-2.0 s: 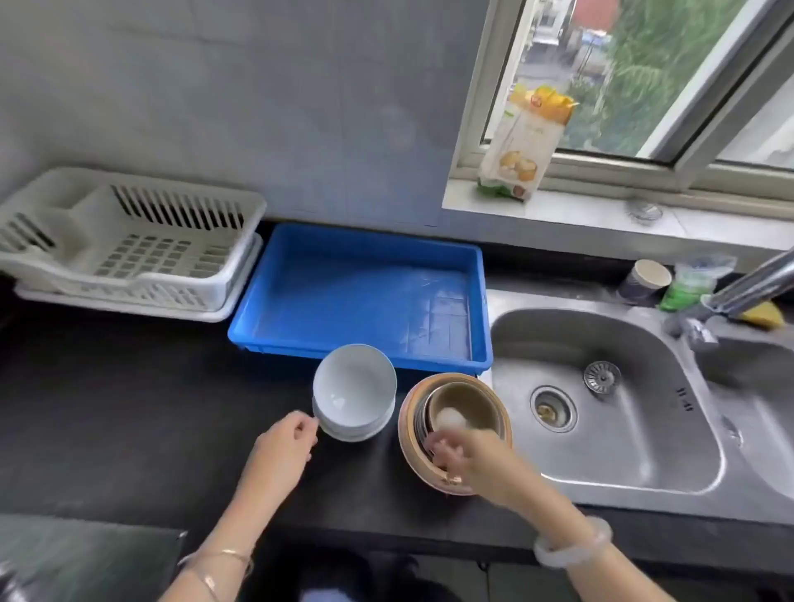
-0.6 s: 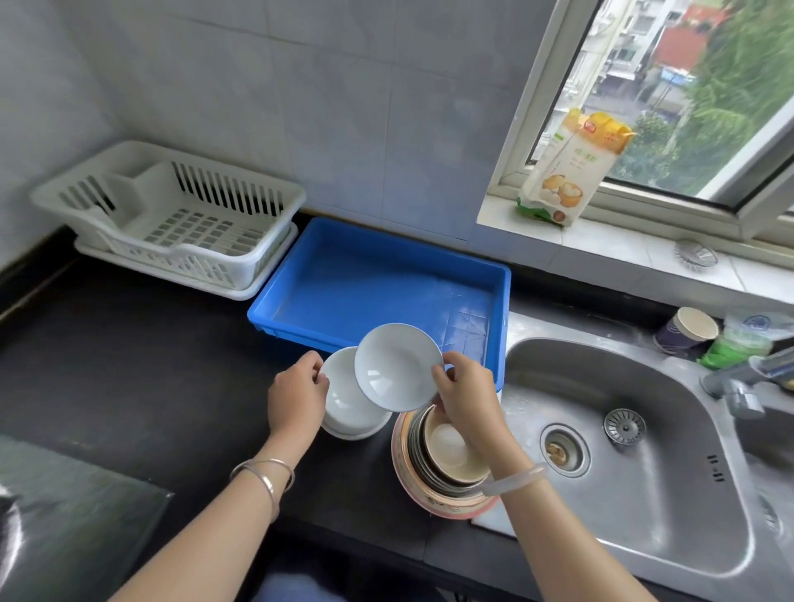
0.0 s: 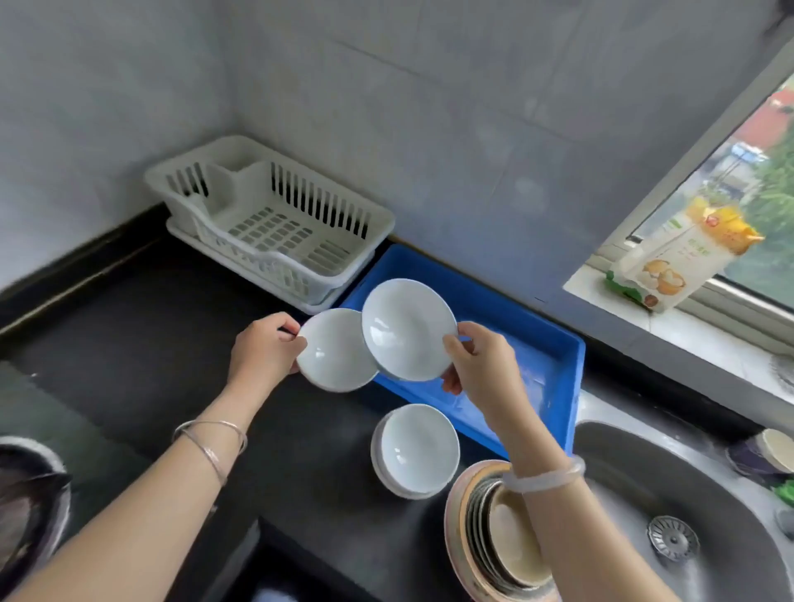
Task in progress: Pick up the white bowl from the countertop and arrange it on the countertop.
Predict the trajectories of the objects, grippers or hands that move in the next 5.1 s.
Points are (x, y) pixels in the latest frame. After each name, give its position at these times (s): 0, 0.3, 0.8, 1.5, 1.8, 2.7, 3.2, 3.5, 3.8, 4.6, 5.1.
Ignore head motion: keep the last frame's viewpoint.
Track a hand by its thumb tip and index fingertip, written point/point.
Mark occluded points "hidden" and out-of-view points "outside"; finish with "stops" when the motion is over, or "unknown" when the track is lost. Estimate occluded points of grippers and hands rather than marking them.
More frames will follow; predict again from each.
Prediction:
white bowl: (409, 329) (290, 300) (201, 286) (182, 279) (174, 275) (139, 251) stops
white bowl: (337, 350) (218, 332) (116, 314) (96, 310) (98, 310) (81, 297) stops
white bowl: (419, 448) (419, 448) (419, 448) (419, 448) (419, 448) (419, 448) (419, 448) (419, 448) (419, 448) (424, 447) (471, 441)
left hand: (296, 341)/(306, 337) (170, 334)/(172, 326) (72, 328)/(67, 322) (63, 332)/(57, 328) (70, 328)/(61, 326) (61, 312)/(49, 315) (72, 321)/(66, 318) (191, 342)/(209, 336) (332, 387)/(344, 389) (385, 431)/(387, 414) (389, 427)/(391, 417)
right hand: (452, 340)/(438, 342) (332, 306)/(323, 311) (236, 286)/(231, 285) (208, 281)/(215, 279) (190, 287)/(207, 281) (157, 264)/(172, 259) (169, 256)/(177, 259) (247, 285)/(235, 296) (386, 358)/(379, 366) (464, 436)/(467, 431) (512, 449)/(516, 455)

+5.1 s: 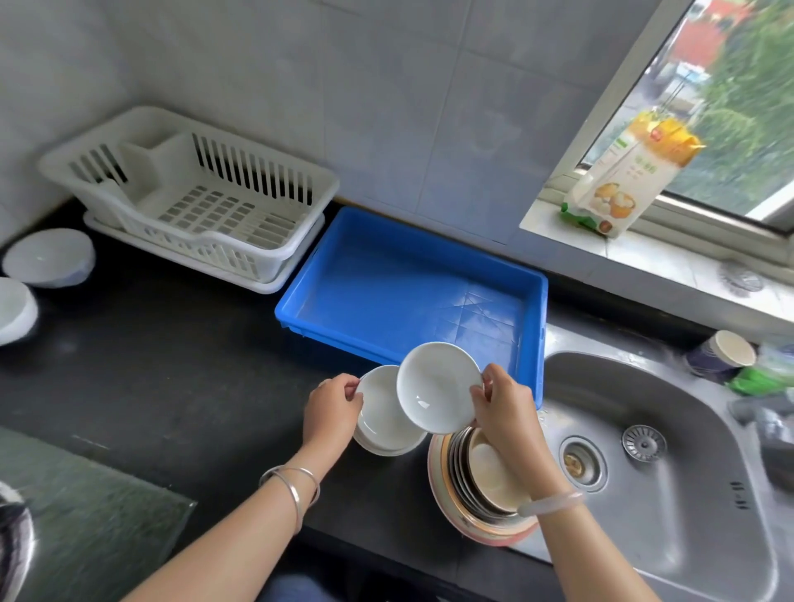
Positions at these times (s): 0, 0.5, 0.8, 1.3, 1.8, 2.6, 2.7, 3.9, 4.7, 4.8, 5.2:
white bowl: (439, 387) (422, 357) (349, 326) (209, 305) (165, 304) (129, 290) (123, 288) (109, 283) stops
white bowl: (387, 406) (362, 371) (271, 351) (94, 354) (57, 354) (45, 345) stops
white bowl: hidden (387, 423) (387, 423) (387, 423) (387, 423) (387, 423) (387, 423) (387, 423) (388, 411) (388, 410) (401, 401)
left hand: (357, 389)/(358, 380) (326, 363)/(333, 355) (228, 357)/(230, 336) (57, 384)/(51, 369) (27, 385)/(17, 374) (28, 373)/(19, 370) (28, 372)/(20, 370) (145, 380)/(149, 368) (349, 407)/(344, 365) (349, 406)/(349, 379) (350, 408)/(350, 392)
right hand: (479, 388)/(483, 392) (454, 354)/(450, 350) (375, 319)/(372, 315) (225, 300)/(223, 293) (184, 306)/(177, 299) (137, 307)/(160, 290) (133, 305)/(156, 287) (225, 307)/(209, 314) (416, 395)/(426, 385) (420, 388)/(426, 381) (438, 376)/(435, 369)

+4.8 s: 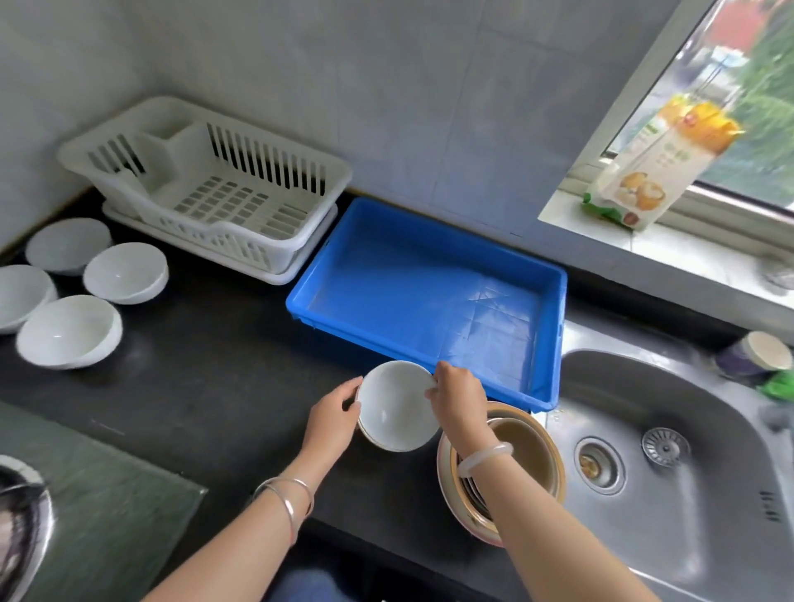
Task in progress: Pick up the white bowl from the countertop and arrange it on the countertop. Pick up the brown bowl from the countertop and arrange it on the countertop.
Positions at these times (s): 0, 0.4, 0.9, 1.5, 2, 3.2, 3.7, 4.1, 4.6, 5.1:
white bowl: (398, 405) (411, 396) (405, 363) (239, 320) (208, 311) (193, 300) stops
wide cream-white bowl: hidden (383, 419) (363, 392) (167, 384) (134, 374) (140, 368) stops
left hand: (358, 400)/(359, 373) (359, 402)/(359, 386) (328, 397)/(329, 380) (128, 417)/(119, 406) (94, 407)/(90, 397) (104, 402)/(96, 395) (175, 415)/(168, 405) (397, 408)/(408, 405) (481, 443)/(481, 423) (479, 441)/(480, 428)
right hand: (431, 384)/(437, 377) (449, 372)/(447, 365) (441, 359)/(438, 346) (271, 316)/(270, 303) (236, 315)/(241, 304) (223, 305)/(228, 301) (273, 308)/(261, 310) (470, 370)/(457, 373) (542, 457)/(543, 450) (548, 452)/(553, 453)

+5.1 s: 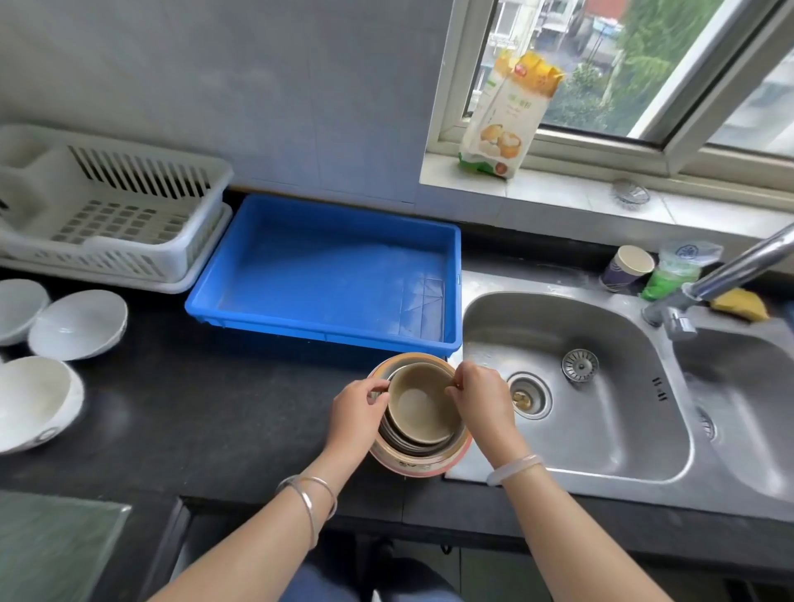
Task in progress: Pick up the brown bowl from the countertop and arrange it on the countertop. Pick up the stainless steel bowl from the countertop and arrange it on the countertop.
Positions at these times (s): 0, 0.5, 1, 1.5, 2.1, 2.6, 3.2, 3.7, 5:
brown bowl: (422, 402) (443, 390) (447, 366) (365, 322) (169, 340) (153, 347) stops
brown bowl: hidden (411, 411) (414, 401) (327, 354) (132, 420) (110, 429) (117, 428) (105, 428) (105, 428)
left hand: (385, 388)/(388, 377) (393, 386)/(392, 385) (391, 369)/(389, 376) (287, 347)/(289, 354) (78, 444)/(86, 441) (58, 455)/(60, 450) (60, 454)/(69, 447) (78, 441)/(77, 425) (378, 393)/(377, 388)
right hand: (453, 384)/(458, 383) (472, 375)/(473, 373) (477, 365)/(472, 356) (399, 322)/(395, 310) (211, 331)/(203, 329) (195, 341)/(190, 338) (187, 342)/(194, 337) (218, 329)/(211, 332) (452, 382)/(456, 382)

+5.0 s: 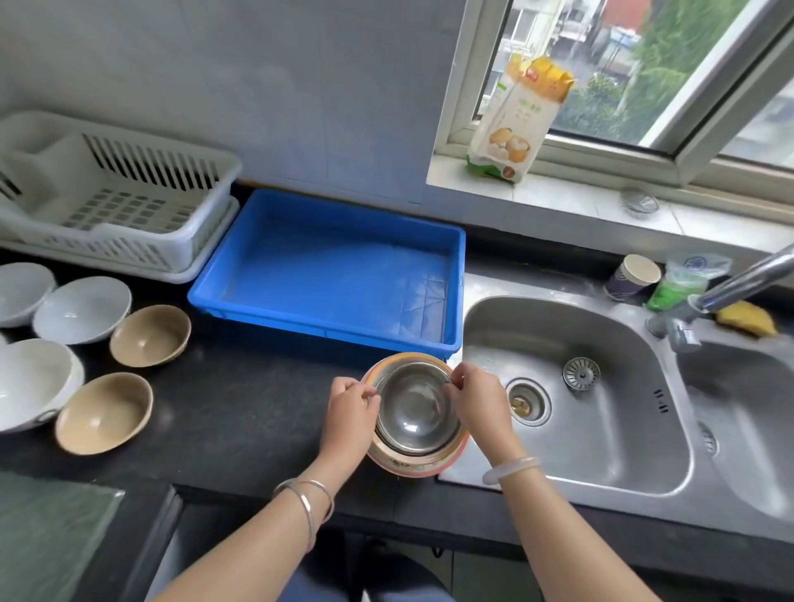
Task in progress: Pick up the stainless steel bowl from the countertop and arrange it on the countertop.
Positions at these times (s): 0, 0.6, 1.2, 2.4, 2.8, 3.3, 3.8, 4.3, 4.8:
stainless steel bowl: (416, 406) (444, 386) (393, 346) (223, 355) stops
stainless steel bowl: hidden (412, 421) (341, 374) (182, 435) stops
left hand: (374, 390)/(373, 386) (390, 382)/(388, 391) (301, 370)/(302, 373) (137, 456)/(137, 453) (134, 452)/(136, 442) (136, 449)/(138, 443) (129, 440)/(134, 429) (331, 371)/(332, 361) (383, 391)/(379, 372)
right hand: (449, 383)/(453, 383) (475, 385)/(481, 384) (426, 345)/(426, 337) (258, 349)/(264, 342) (253, 349)/(260, 343) (254, 348)/(258, 344) (265, 336)/(265, 335) (436, 367)/(432, 367) (436, 396)/(451, 384)

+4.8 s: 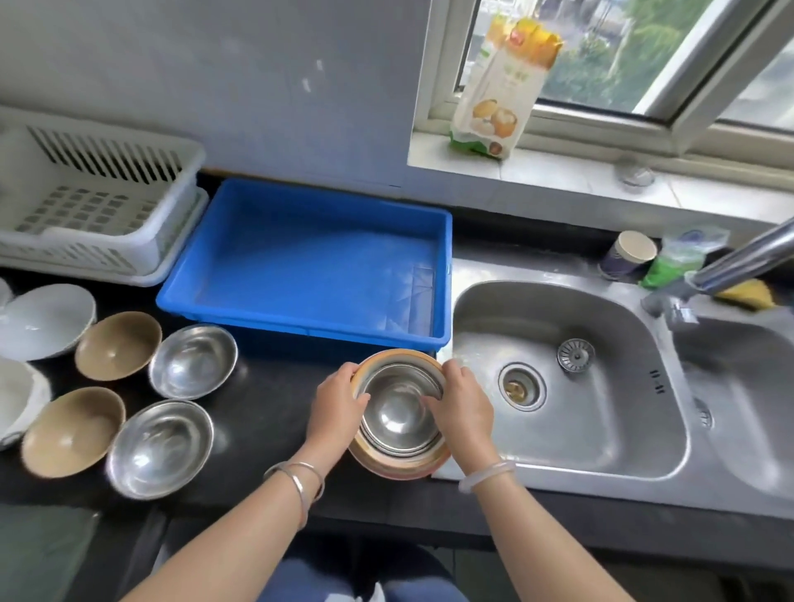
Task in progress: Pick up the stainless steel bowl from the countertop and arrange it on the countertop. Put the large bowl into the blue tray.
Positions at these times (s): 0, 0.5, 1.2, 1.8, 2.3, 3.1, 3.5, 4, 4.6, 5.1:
stainless steel bowl: (401, 407) (412, 398) (436, 393) (417, 362) (285, 368) (271, 371) stops
wide stainless steel bowl: hidden (391, 433) (399, 423) (363, 394) (270, 455) (257, 465) (258, 462) (257, 459) (245, 457) (245, 457)
large orange-rimmed bowl: (401, 411) (401, 411) (401, 411) (401, 411) (401, 411) (401, 411) (401, 411) (401, 411) (403, 410) (379, 404)
left hand: (370, 392)/(365, 372) (370, 396)/(367, 378) (368, 385)/(366, 376) (321, 360)/(326, 362) (222, 442)/(228, 437) (215, 441)/(222, 442) (214, 435)/(224, 419) (212, 433)/(228, 405) (341, 396)/(337, 380) (328, 389)/(331, 406)
right hand: (426, 393)/(441, 380) (448, 373)/(448, 374) (474, 381)/(474, 399) (451, 350)/(449, 365) (327, 357)/(323, 367) (314, 365)/(308, 371) (314, 365)/(307, 366) (309, 360)/(304, 363) (449, 389)/(452, 365) (432, 394)/(428, 399)

